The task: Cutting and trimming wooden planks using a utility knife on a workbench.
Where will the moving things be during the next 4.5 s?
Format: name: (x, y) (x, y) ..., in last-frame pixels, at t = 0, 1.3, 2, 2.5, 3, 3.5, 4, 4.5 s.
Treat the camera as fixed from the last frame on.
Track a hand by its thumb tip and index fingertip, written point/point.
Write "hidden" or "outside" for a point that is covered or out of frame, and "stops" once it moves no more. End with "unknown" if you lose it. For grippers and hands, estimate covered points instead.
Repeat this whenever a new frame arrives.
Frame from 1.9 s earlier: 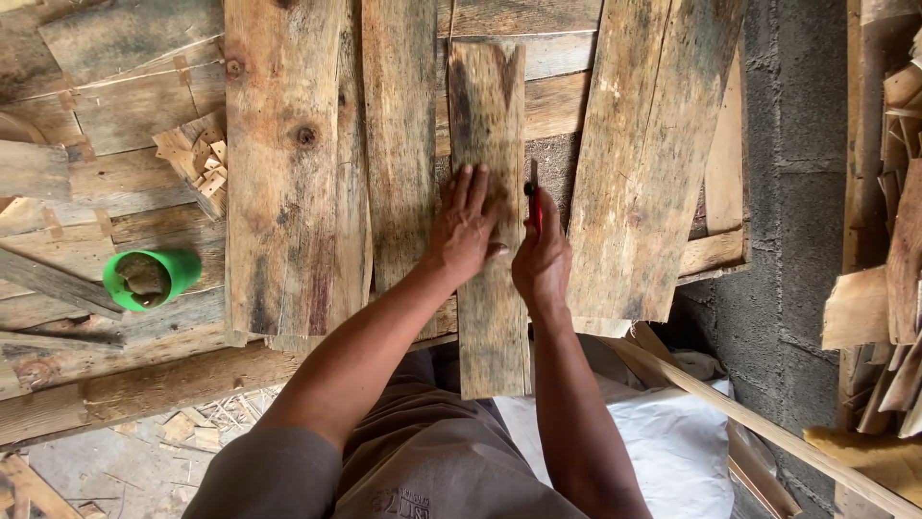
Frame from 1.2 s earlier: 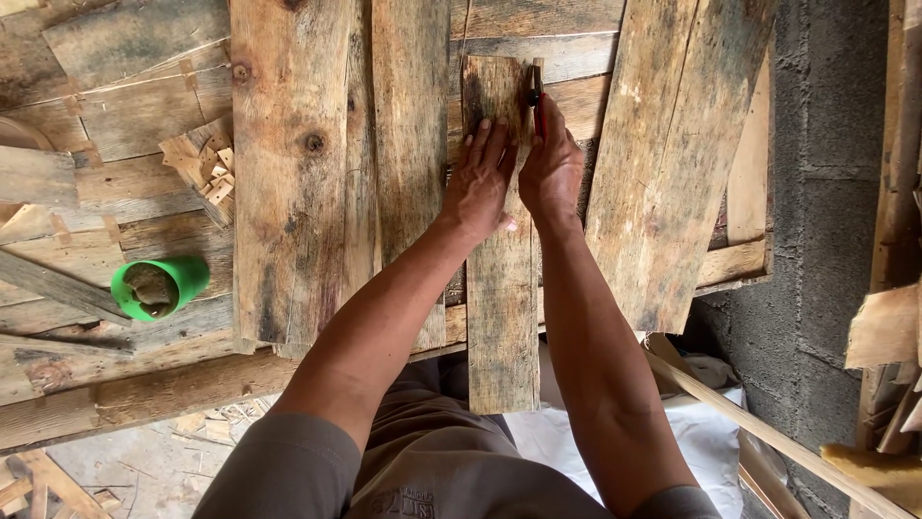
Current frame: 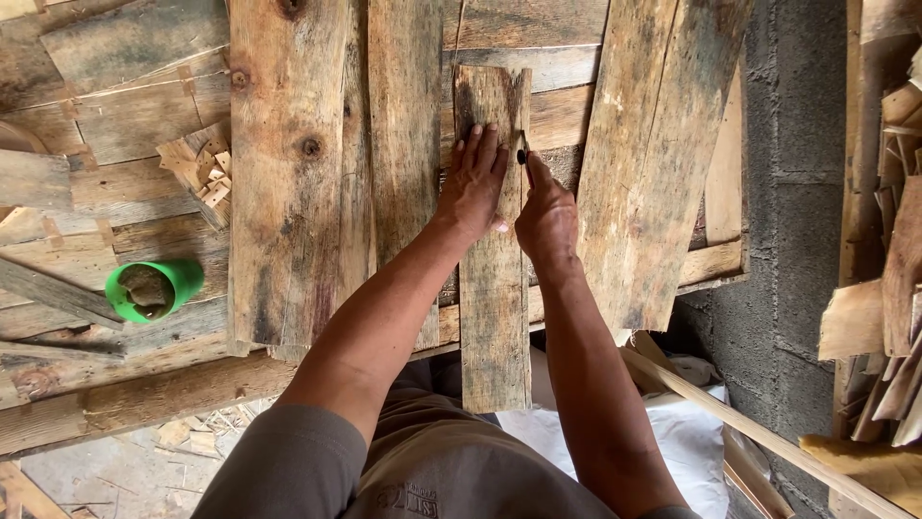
red utility knife: (524, 159) (566, 288) (538, 224) (563, 237) (553, 246) (588, 272) (598, 271) (581, 244)
short dark-stained plank: (493, 238) (491, 245) (490, 227) (489, 217) (498, 226) (538, 257) (552, 250) (528, 224)
thin wood strip: (523, 238) (523, 238) (435, 161) (254, 448) hidden hidden hidden hidden
left hand: (498, 219)/(504, 138) (498, 219)/(501, 169) (465, 214)/(471, 216) (190, 474)/(195, 468) (257, 428)/(261, 440) (422, 281)/(383, 271) (411, 265)/(381, 246) (422, 303)/(404, 270)
right hand: (543, 190)/(531, 152) (535, 308)/(540, 316) (506, 269)/(516, 264) (516, 283)/(545, 246) (514, 276)/(525, 271) (553, 304)/(565, 293) (561, 298)/(574, 287) (561, 263)/(553, 256)

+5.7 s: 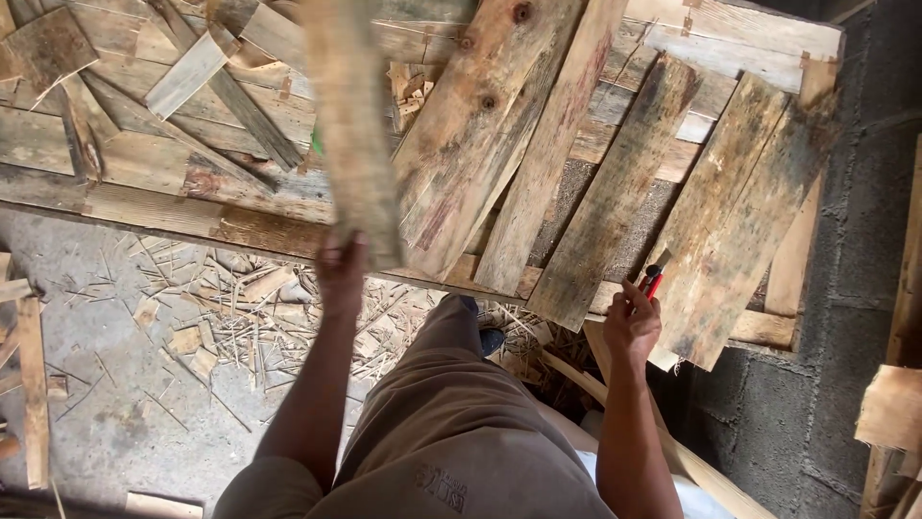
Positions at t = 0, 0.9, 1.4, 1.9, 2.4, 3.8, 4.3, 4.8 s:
red utility knife: (654, 278) (653, 282) (661, 284) (669, 283) (674, 275) (749, 359) (758, 352) (776, 354)
short dark-stained plank: (617, 190) (639, 198) (644, 198) (650, 201) (651, 194) (757, 248) (762, 251) (777, 259)
long gray-green plank: (346, 94) (173, 109) (188, 97) (199, 95) (251, 130) stops
wide weathered plank: (738, 216) (738, 216) (738, 216) (738, 216) (738, 216) (747, 208) (741, 209) (710, 199)
left hand: (362, 238)/(354, 223) (238, 225)/(224, 213) (239, 216)/(229, 206) (237, 217)/(227, 207) (333, 202)/(311, 191) (653, 287)/(645, 271) (658, 280)/(653, 274) (601, 243)/(603, 234)
right hand: (620, 296)/(623, 286) (588, 293)/(636, 281) (591, 294)/(635, 287) (626, 287)/(637, 286) (638, 281)/(640, 280) (715, 350)/(715, 349) (722, 344)/(719, 344) (738, 347)/(736, 344)

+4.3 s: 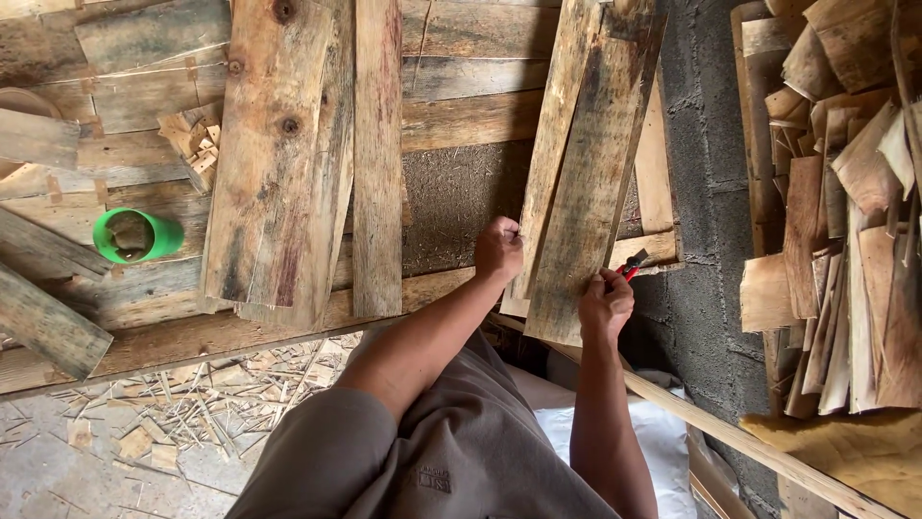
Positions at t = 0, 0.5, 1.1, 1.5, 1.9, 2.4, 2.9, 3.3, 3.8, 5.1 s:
red utility knife: (631, 268) (644, 266) (633, 268) (631, 267) (627, 269) (625, 274) (554, 227) (528, 209) (647, 211) outside
short dark-stained plank: (594, 176) (605, 181) (592, 185) (592, 184) (591, 190) (586, 191) (511, 145) (478, 139) (440, 141) (429, 153)
wide weathered plank: (559, 144) (524, 148) (501, 143) (435, 94) (469, 133) (470, 139) (455, 136) (518, 139) (483, 136) (467, 142)
split greenish plank: hidden hidden (554, 168) (554, 168) (554, 168) (554, 168) (554, 168) (554, 168) (577, 173) (596, 182)
left hand: (521, 238)/(516, 233) (450, 227)/(451, 217) (439, 230)/(420, 215) (406, 207)/(405, 192) (475, 236)/(475, 205) (404, 234)/(384, 205) (425, 230)/(423, 226) (447, 229)/(427, 217) (420, 242)/(410, 235) (417, 247)/(403, 248)
right hand: (599, 274)/(599, 273) (611, 272)/(609, 270) (601, 276)/(602, 274) (599, 272)/(599, 271) (596, 274)/(598, 273) (593, 278)/(593, 278) (527, 237)/(527, 233) (501, 222)/(501, 217) (584, 223)/(634, 216) (529, 80)/(530, 14)

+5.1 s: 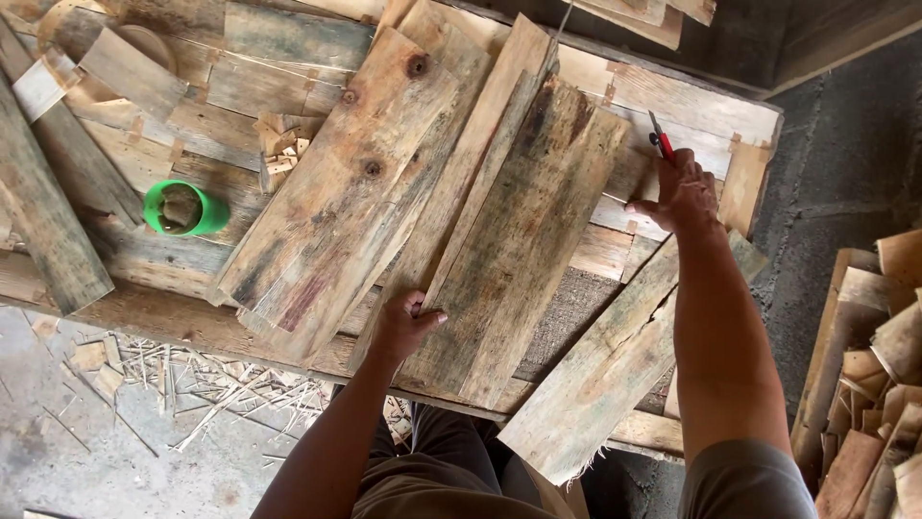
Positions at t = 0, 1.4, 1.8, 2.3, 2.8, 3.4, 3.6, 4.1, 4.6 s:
red utility knife: (661, 141) outside (467, 121) outside (588, 345) (602, 384) (612, 383) (595, 353) (577, 335)
short dark-stained plank: (498, 234) (486, 236) (505, 240) (511, 225) (518, 238) (557, 260) (574, 257) stops
wide weathered plank: (540, 252) (527, 250) (542, 221) (548, 220) (565, 255) (600, 285) (613, 285) (609, 275) (617, 273)
gray-brown plank: hidden (795, 107) (371, 90) (252, 27) (251, 5) stops
left hand: (441, 314)/(428, 307) (439, 310)/(427, 306) (455, 312)/(435, 304) (455, 311)/(449, 303) (463, 303)/(461, 301) (485, 305)/(487, 287) (499, 301)/(499, 288) (480, 295)/(486, 282) (483, 307)/(492, 282)
right hand: (627, 217)/(659, 159) (874, 249)/outside (421, 197)/(452, 144) (281, 85)/(306, 17) (542, 350)/(560, 344) (562, 376)/(569, 376) (574, 374)/(582, 375) (563, 362)/(564, 355) (509, 336)/(564, 331)

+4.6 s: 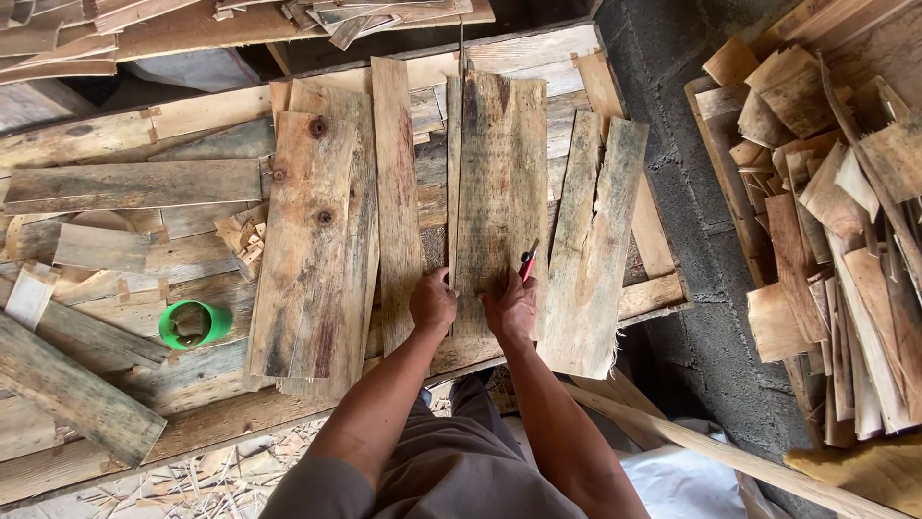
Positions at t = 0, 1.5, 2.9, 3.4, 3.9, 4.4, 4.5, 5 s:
right hand: (480, 298)/(518, 268) (496, 281)/(501, 272) (502, 279)/(506, 283) stops

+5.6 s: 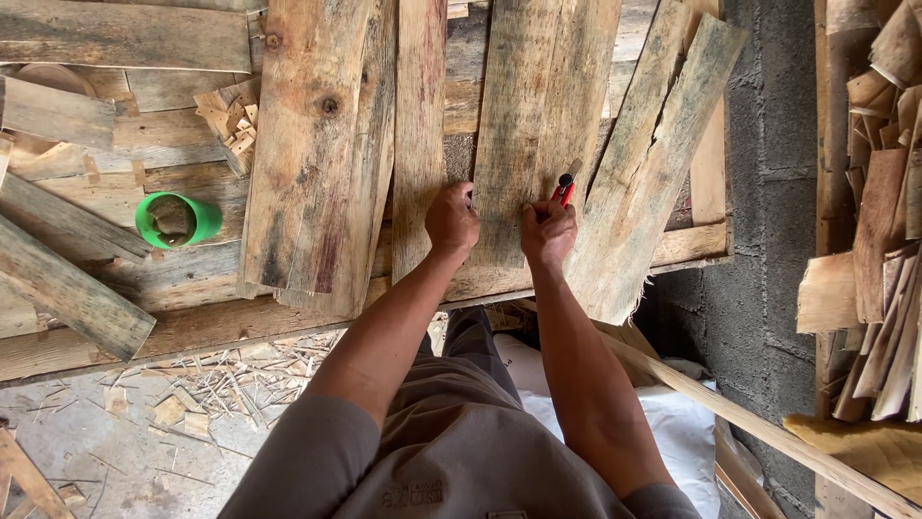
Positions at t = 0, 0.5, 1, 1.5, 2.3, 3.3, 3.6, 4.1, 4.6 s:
red utility knife: (565, 189) (563, 190) (573, 203) (549, 222) (553, 218) stops
left hand: (463, 208)/(468, 186) (461, 204)/(474, 174) (456, 204)/(464, 162) (460, 210)/(455, 179) (456, 207)/(458, 186) stops
right hand: (529, 208)/(532, 210) (523, 208)/(530, 211) (547, 220)/(545, 217) (526, 244)/(532, 232) (522, 242)/(528, 240) stops

